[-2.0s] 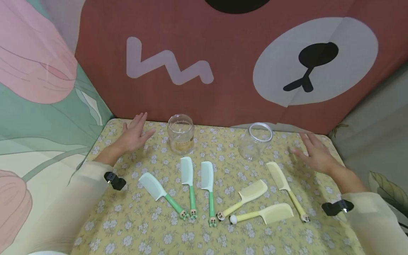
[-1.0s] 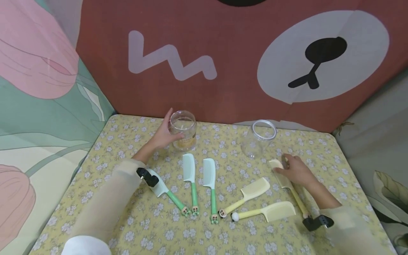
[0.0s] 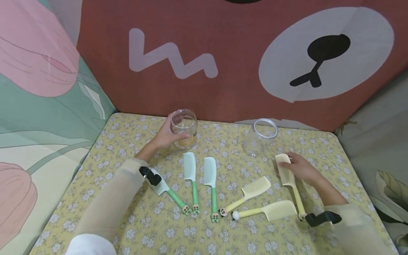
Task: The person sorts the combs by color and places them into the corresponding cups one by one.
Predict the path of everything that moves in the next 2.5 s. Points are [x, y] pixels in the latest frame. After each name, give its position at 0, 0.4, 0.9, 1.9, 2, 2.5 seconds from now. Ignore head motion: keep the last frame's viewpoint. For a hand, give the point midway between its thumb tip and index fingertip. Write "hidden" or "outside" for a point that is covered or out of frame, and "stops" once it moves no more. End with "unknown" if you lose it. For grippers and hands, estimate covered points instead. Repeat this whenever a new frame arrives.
yellow comb with cartoon handle tip: [291, 183] [300, 180] [306, 163] [260, 123] [252, 118] [232, 98]
right hand: [280, 159] [290, 153] [307, 136] [269, 94] [261, 89] [243, 68]

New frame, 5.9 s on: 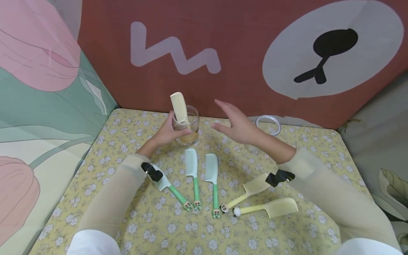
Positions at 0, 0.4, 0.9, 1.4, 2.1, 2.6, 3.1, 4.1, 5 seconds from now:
yellow comb with cartoon handle tip: [248, 193] [248, 193] [248, 193] [248, 193] [249, 193] [253, 191] [260, 175] [264, 155] [256, 121]
right hand: [215, 112] [233, 142] [251, 170] [261, 178] [263, 186] [271, 181] [275, 160] [282, 131] [268, 91]

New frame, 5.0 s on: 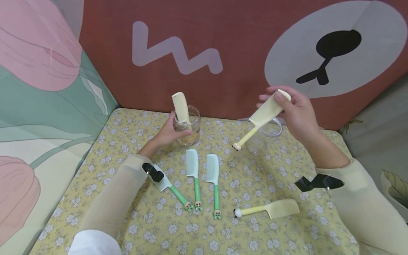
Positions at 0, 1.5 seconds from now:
yellow comb with cartoon handle tip: [259, 123] [194, 102]
right hand: [271, 92] [194, 69]

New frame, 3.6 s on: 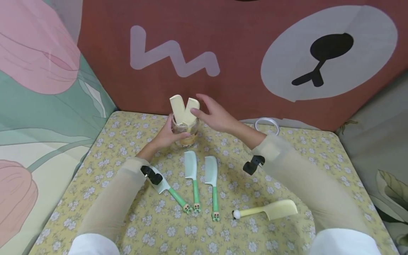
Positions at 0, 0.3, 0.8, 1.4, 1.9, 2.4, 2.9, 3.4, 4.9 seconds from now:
yellow comb with white handle tip: [266, 210] [266, 210] [266, 210] [266, 210] [266, 210] [266, 210] [267, 211] [268, 199] [261, 161]
right hand: [196, 102] [205, 120] [227, 149] [258, 174] [274, 193] [281, 206] [287, 210] [291, 197] [278, 138]

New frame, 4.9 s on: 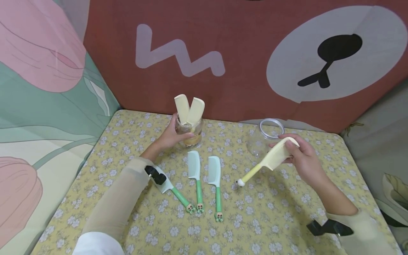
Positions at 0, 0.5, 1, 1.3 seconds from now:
yellow comb with white handle tip: [266, 162] [264, 141] [249, 121] [234, 110]
right hand: [283, 139] [280, 116] [262, 92] [246, 80]

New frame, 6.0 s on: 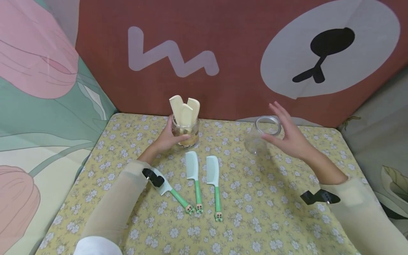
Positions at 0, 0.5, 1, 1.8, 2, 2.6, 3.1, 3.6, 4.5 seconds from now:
mint comb with green handle: [169, 190] [169, 190] [169, 190] [169, 190] [169, 190] [169, 190] [169, 190] [167, 191] [162, 180]
left hand: [185, 122] [185, 123] [185, 122] [183, 129] [179, 132] [160, 154] [158, 173] [154, 180] [151, 166]
right hand: [267, 120] [282, 124] [270, 129] [264, 132] stops

